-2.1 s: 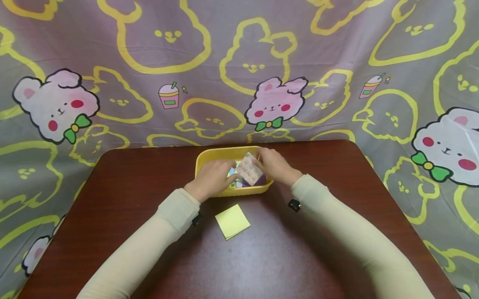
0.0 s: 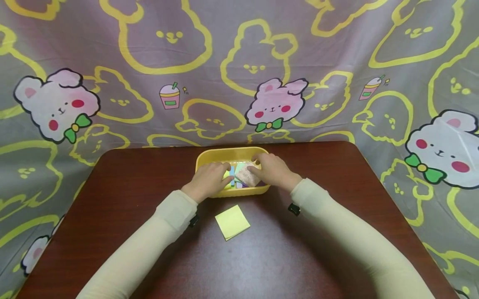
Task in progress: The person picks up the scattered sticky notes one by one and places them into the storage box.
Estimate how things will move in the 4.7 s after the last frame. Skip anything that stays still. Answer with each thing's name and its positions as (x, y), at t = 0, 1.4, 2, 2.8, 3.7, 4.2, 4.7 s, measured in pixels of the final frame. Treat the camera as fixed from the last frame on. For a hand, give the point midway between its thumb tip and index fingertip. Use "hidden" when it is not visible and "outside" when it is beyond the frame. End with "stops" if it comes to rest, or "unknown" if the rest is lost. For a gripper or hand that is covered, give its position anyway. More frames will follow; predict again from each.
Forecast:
left hand: (232, 175) (232, 176) (233, 180) (235, 194) (233, 213) (235, 214) (232, 221)
right hand: (250, 166) (247, 175) (247, 179) (247, 189) (247, 203) (247, 208) (246, 208)

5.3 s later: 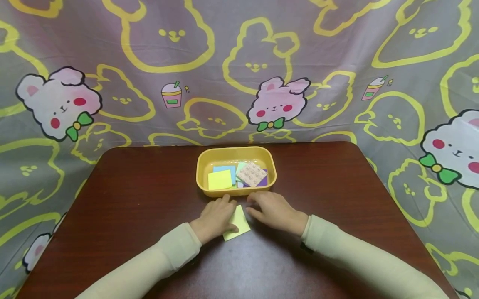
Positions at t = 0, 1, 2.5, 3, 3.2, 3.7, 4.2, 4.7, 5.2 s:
pale yellow sticky note pad: (234, 222) (234, 221) (233, 214) (233, 209) (233, 208) (233, 202) (233, 197) (233, 194) (232, 191)
left hand: (235, 221) (231, 209) (233, 202) (232, 198) (233, 196) (233, 190) (233, 184) (232, 182) (231, 178)
right hand: (248, 207) (247, 204) (249, 193) (249, 189) (249, 187) (251, 182) (251, 179) stops

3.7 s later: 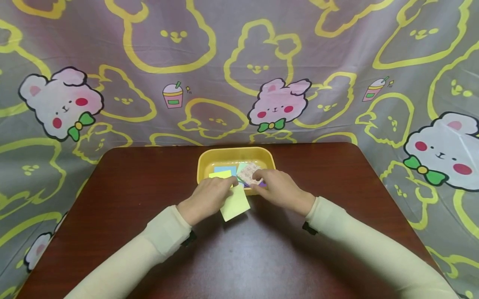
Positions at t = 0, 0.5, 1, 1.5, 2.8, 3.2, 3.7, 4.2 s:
pale yellow sticky note pad: (234, 203) (233, 197) (233, 194) (233, 191) (230, 181) (230, 179) (229, 176) (227, 173)
left hand: (234, 190) (234, 184) (232, 182) (232, 179) (228, 169) (227, 167) (226, 164) (224, 161)
right hand: (252, 183) (252, 180) (252, 179) (251, 177) (251, 172) stops

